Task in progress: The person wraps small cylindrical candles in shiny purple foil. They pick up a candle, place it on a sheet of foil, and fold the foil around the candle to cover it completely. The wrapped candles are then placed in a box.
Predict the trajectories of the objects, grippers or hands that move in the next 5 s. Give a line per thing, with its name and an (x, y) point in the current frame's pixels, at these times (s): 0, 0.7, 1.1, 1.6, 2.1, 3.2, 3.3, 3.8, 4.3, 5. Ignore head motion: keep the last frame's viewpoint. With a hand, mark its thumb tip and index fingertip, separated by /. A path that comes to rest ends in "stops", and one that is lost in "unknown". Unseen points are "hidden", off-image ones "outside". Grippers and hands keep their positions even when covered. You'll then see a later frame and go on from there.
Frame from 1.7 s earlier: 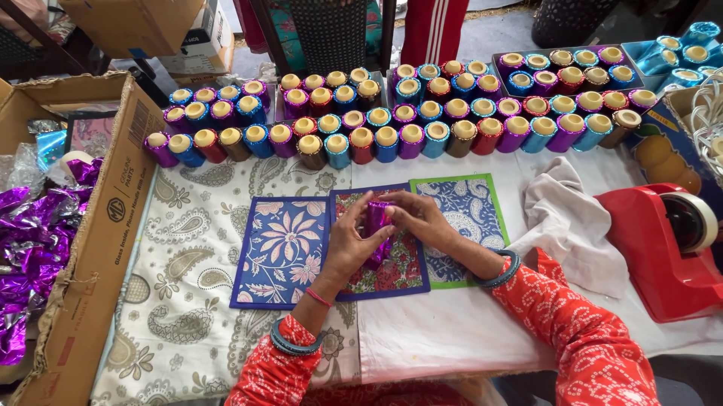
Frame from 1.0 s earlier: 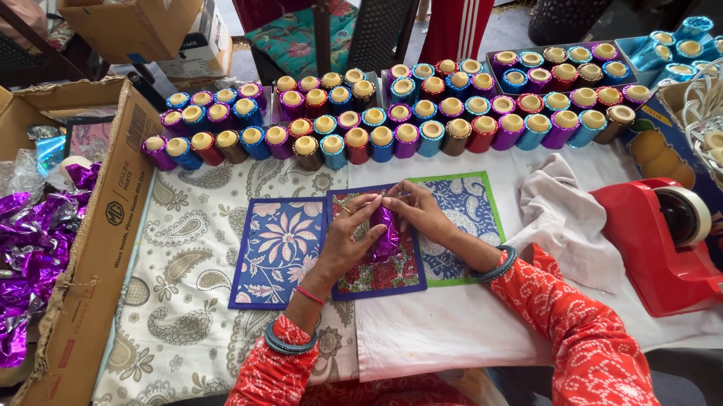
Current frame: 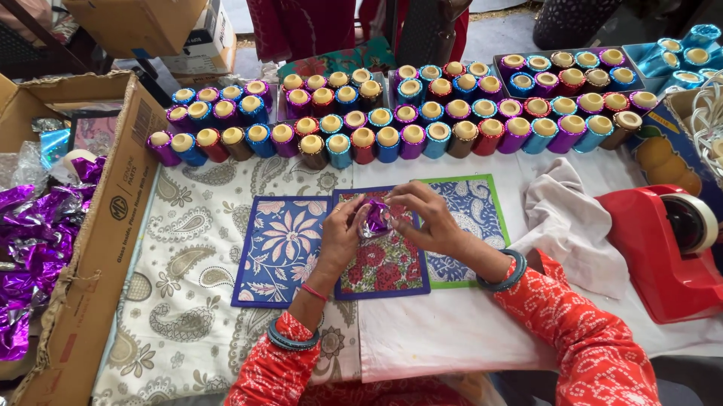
purple foil-wrapped candle: (374, 219) (377, 216) (374, 213) (374, 213) (378, 213) (372, 202) stops
right hand: (391, 219)/(391, 201) (406, 220)/(390, 200) (390, 231)/(378, 216) (390, 231)/(377, 205) (395, 228)/(387, 219) (386, 213)/(383, 194) (386, 210)/(385, 197) (388, 198)/(385, 191) (374, 213)/(363, 187) (375, 207)/(382, 201)

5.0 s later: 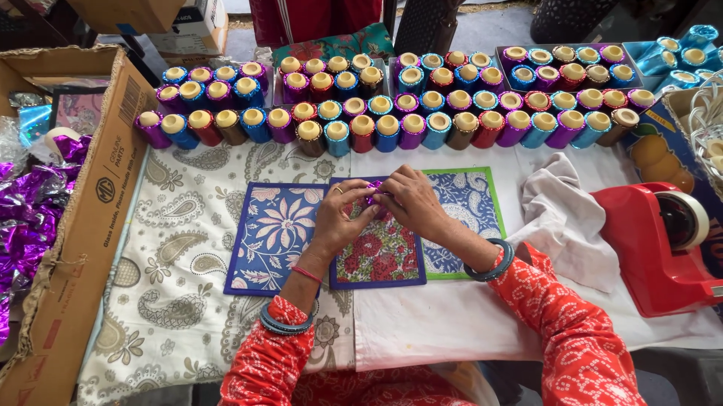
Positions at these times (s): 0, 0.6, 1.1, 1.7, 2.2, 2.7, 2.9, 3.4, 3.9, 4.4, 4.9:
right hand: (377, 201)/(384, 195) (390, 197)/(388, 189) (386, 203)/(391, 187) (379, 193)/(383, 190) (379, 190)/(382, 183) (377, 196)/(380, 188) (376, 194)/(379, 187) (377, 193)/(382, 176) (378, 197)/(379, 186) (376, 189)/(379, 172) (390, 180)/(378, 179)

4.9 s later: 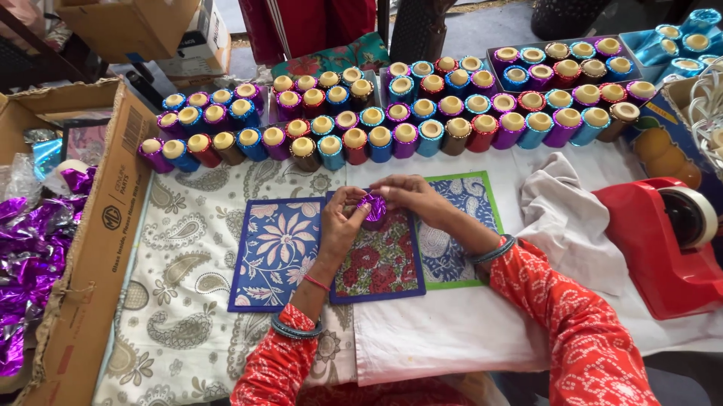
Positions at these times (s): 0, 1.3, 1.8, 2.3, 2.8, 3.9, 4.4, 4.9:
left hand: (369, 205)/(364, 194) (384, 220)/(378, 207) (375, 213)/(374, 208) (348, 207)/(350, 205) (364, 212)/(362, 204) (376, 216)/(371, 211) stops
right hand: (384, 188)/(373, 187) (387, 198)/(382, 192) (382, 200)/(375, 193) (379, 208)/(374, 198) (380, 210)/(374, 201) (380, 206)/(377, 197) (389, 209)/(385, 200) (390, 202)/(389, 194)

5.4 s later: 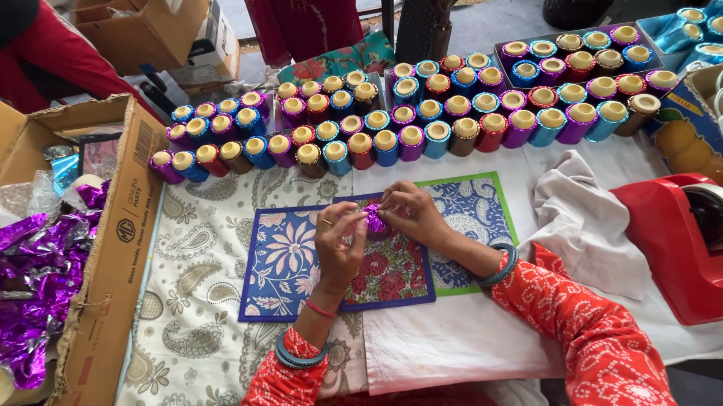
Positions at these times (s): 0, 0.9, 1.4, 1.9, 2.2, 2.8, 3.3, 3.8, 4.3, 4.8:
left hand: (361, 220)/(363, 213) (379, 234)/(374, 219) (380, 235)/(374, 218) (381, 231)/(373, 221) (378, 228)/(370, 221) (370, 225)/(361, 215) (356, 222)/(354, 216) (360, 221)/(358, 214) (378, 228)/(371, 210) (383, 233)/(373, 216)

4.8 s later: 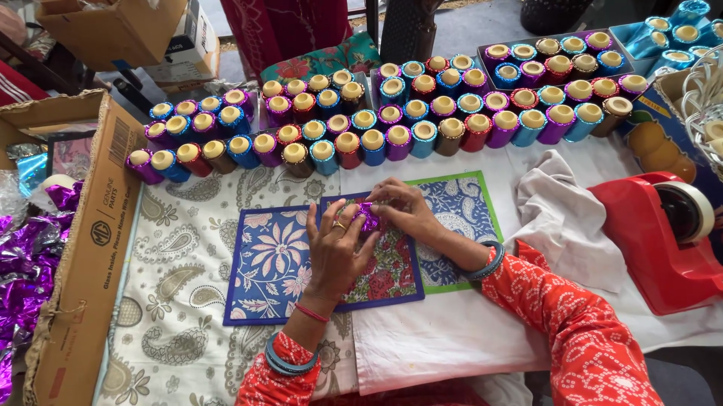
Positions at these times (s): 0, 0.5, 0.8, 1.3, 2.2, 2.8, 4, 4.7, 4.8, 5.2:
purple foil-wrapped candle: (367, 218) (354, 211) (345, 214) (354, 216) (360, 223) (369, 223) (369, 224) (365, 227) stops
left hand: (373, 232)/(362, 215) (347, 220)/(341, 209) (322, 215)/(320, 210) (334, 216)/(333, 214) (347, 228)/(342, 214) (347, 226)/(342, 218) (382, 241)/(363, 204) (377, 246)/(360, 211) stops
right hand: (375, 207)/(370, 201) (382, 199)/(373, 188) (372, 227)/(364, 184) (364, 224)/(364, 206) (376, 226)/(357, 199) (374, 217)/(368, 207) (397, 224)/(382, 217) (698, 299)/(692, 285) outside outside

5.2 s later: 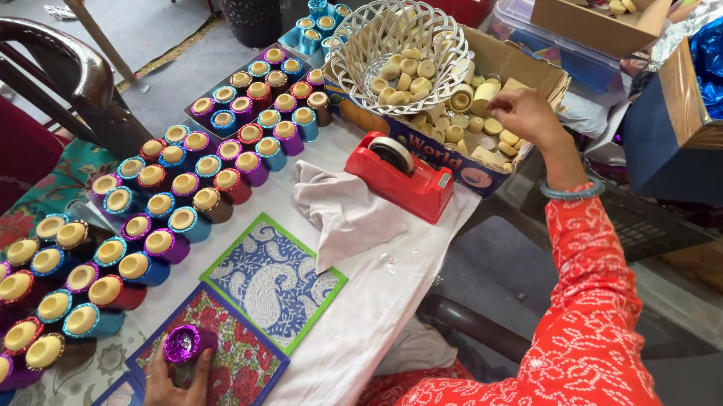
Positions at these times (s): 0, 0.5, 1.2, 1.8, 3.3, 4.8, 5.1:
purple foil-wrapped candle: (188, 344) (186, 349) (175, 348) (163, 354) stops
small round beige cap: hidden hidden (397, 153) (227, 306) hidden hidden hidden
white wiping cloth: (341, 211) (341, 211) (341, 211) (341, 211) (261, 312) (257, 319) (261, 319)
left hand: (210, 353)/(167, 338) (208, 356)/(167, 342) (197, 348)/(148, 347) (187, 310)/(225, 278) (199, 312)/(222, 290) (222, 315)/(223, 295) (222, 317)/(220, 305)
right hand: (492, 111)/(488, 105) (494, 127)/(494, 114) (397, 163)/(398, 141) (239, 314)/(224, 298) (240, 312)/(203, 307) (236, 311)/(204, 303) (241, 303)/(208, 292)

